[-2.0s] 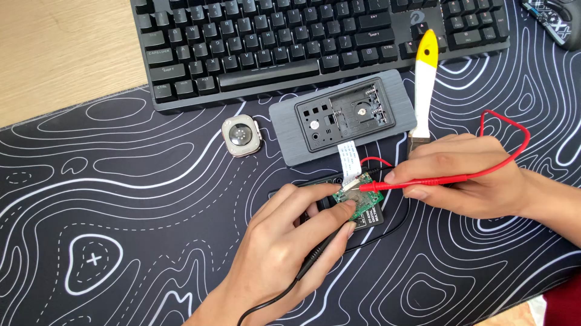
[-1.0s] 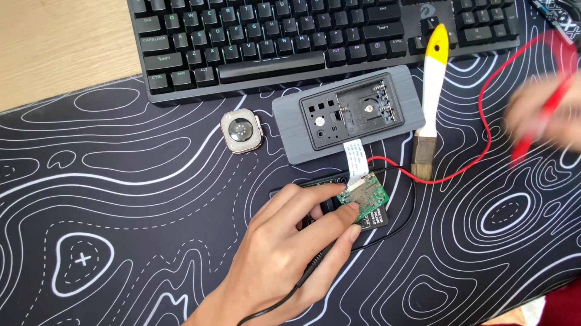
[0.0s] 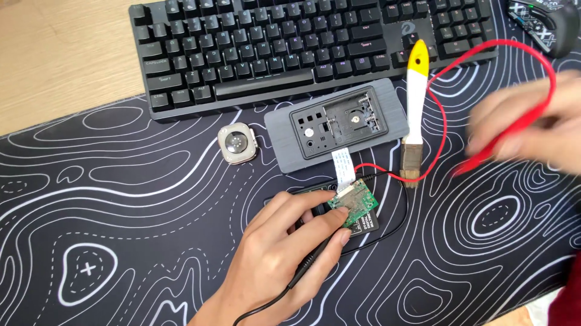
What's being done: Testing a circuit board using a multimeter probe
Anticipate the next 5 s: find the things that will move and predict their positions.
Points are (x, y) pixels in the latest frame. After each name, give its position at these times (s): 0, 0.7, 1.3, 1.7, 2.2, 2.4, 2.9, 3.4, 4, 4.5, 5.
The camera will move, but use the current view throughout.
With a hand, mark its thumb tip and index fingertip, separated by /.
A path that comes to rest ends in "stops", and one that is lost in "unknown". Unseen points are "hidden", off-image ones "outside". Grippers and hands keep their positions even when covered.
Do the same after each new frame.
red multimeter probe: (499, 142) (417, 192) (417, 212) (416, 210) (417, 211) (418, 212) (416, 214) (416, 209) (411, 207) (406, 210) (409, 204)
black multimeter probe: (310, 259) (311, 261) (312, 271) (312, 270) (313, 271) (314, 269) stops
right hand: (483, 168)/(462, 159) (400, 209)/(387, 198) (392, 220)/(379, 211) (393, 218)/(380, 209) (394, 218)/(382, 211) (394, 218)/(382, 210) (393, 222)/(381, 213) (391, 215)/(379, 208) (388, 217)/(376, 209) (384, 219)/(372, 207) (385, 212)/(374, 202)

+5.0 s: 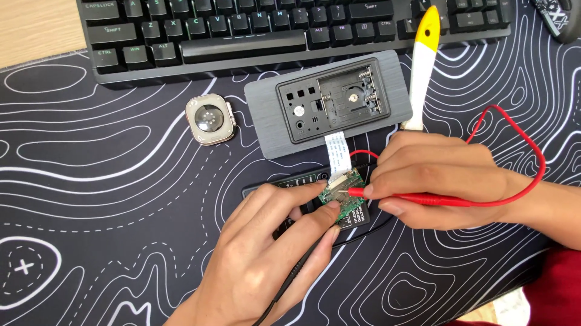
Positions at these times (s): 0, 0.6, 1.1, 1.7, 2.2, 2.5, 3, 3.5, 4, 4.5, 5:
right hand: (380, 205)/(368, 193) (381, 201)/(369, 188) (382, 199)/(366, 176) (379, 204)/(361, 190) (383, 201)/(364, 189) (385, 199)/(368, 190) (383, 200)/(366, 190) (382, 202)/(362, 192) (383, 198)/(366, 188) (379, 197)/(365, 187) (370, 201)/(354, 190)

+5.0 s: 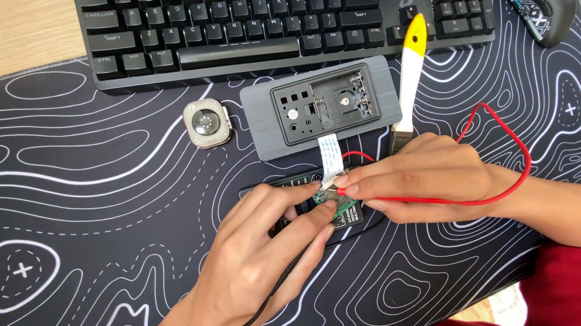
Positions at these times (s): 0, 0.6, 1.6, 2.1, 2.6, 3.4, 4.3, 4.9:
red multimeter probe: (395, 197) (393, 196) (399, 193) (401, 190) (404, 185) stops
black multimeter probe: (292, 265) (292, 266) (291, 267) (292, 266) (293, 264) (284, 260) (287, 240) (277, 244)
left hand: (326, 229)/(331, 205) (327, 228)/(333, 207) (325, 229)/(332, 208) (324, 228)/(331, 209) (325, 228)/(332, 209) (322, 232)/(325, 217) (326, 221)/(338, 197) (320, 227)/(333, 204)
right hand: (363, 200)/(347, 189) (366, 204)/(348, 184) (370, 202)/(352, 182) (372, 198)/(357, 179) (375, 195)/(360, 178) stops

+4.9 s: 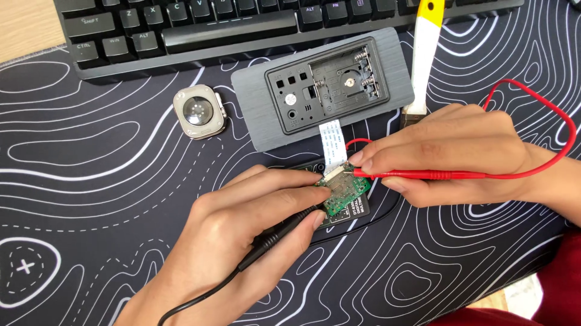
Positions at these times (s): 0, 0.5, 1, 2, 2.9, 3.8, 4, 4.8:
black multimeter probe: (273, 237) (272, 240) (276, 240) (280, 246) (274, 254) (279, 255) (277, 253) (281, 256)
left hand: (320, 219)/(335, 194) (318, 223)/(332, 199) (322, 220)/(334, 196) (323, 224)/(333, 198) (319, 228)/(330, 206) (323, 227)/(330, 207) (323, 226)/(332, 205) (326, 226)/(330, 209)

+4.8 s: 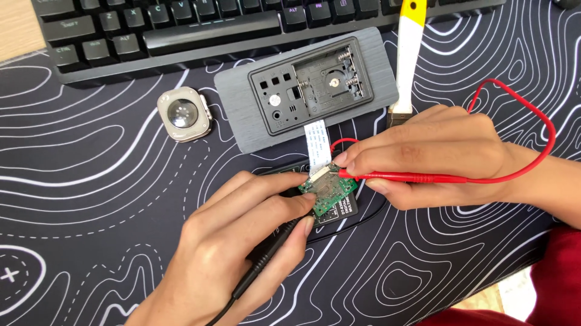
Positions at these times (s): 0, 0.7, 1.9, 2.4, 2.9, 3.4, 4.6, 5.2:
red multimeter probe: (403, 177) (400, 174) (399, 173) (398, 174) (397, 172) (397, 172) (394, 197) (382, 199)
black multimeter probe: (263, 258) (269, 248) (264, 256) (270, 250) (268, 254) (270, 247) (273, 261) (270, 261)
left hand: (308, 226)/(313, 209) (309, 220)/(324, 196) (306, 230)/(314, 210) (308, 224)/(319, 198) (310, 228)/(321, 203) (309, 224)/(316, 199) (310, 222)/(310, 198) (309, 218)/(311, 198)
right hand: (366, 183)/(351, 168) (366, 182)/(348, 165) (366, 185)/(348, 166) (365, 183)/(350, 167) (363, 182)/(348, 165) (363, 180)/(349, 168) (363, 193)/(347, 186) (367, 203)/(345, 188)

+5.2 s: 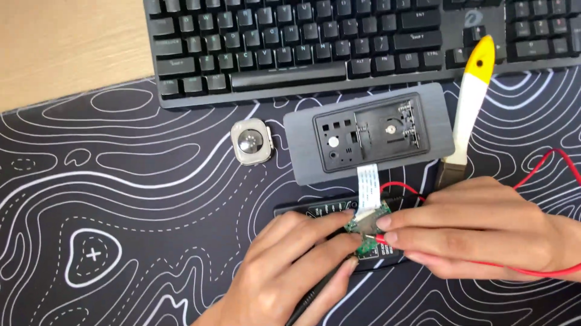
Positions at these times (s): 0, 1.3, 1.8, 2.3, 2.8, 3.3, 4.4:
red multimeter probe: (427, 252) (433, 247) (435, 247) (441, 248) (440, 253) (457, 237) (439, 251)
left hand: (354, 260)/(358, 241) (347, 262)/(354, 241) (346, 264)/(351, 242) (347, 265)/(354, 244) (346, 265)/(354, 242) (348, 265)/(355, 244) (342, 258)/(349, 239)
right hand: (410, 252)/(390, 233) (417, 252)/(391, 233) (414, 251)/(392, 232) (415, 252)/(394, 235) (417, 252)/(394, 236) (423, 243)/(404, 227) (406, 252)/(393, 234)

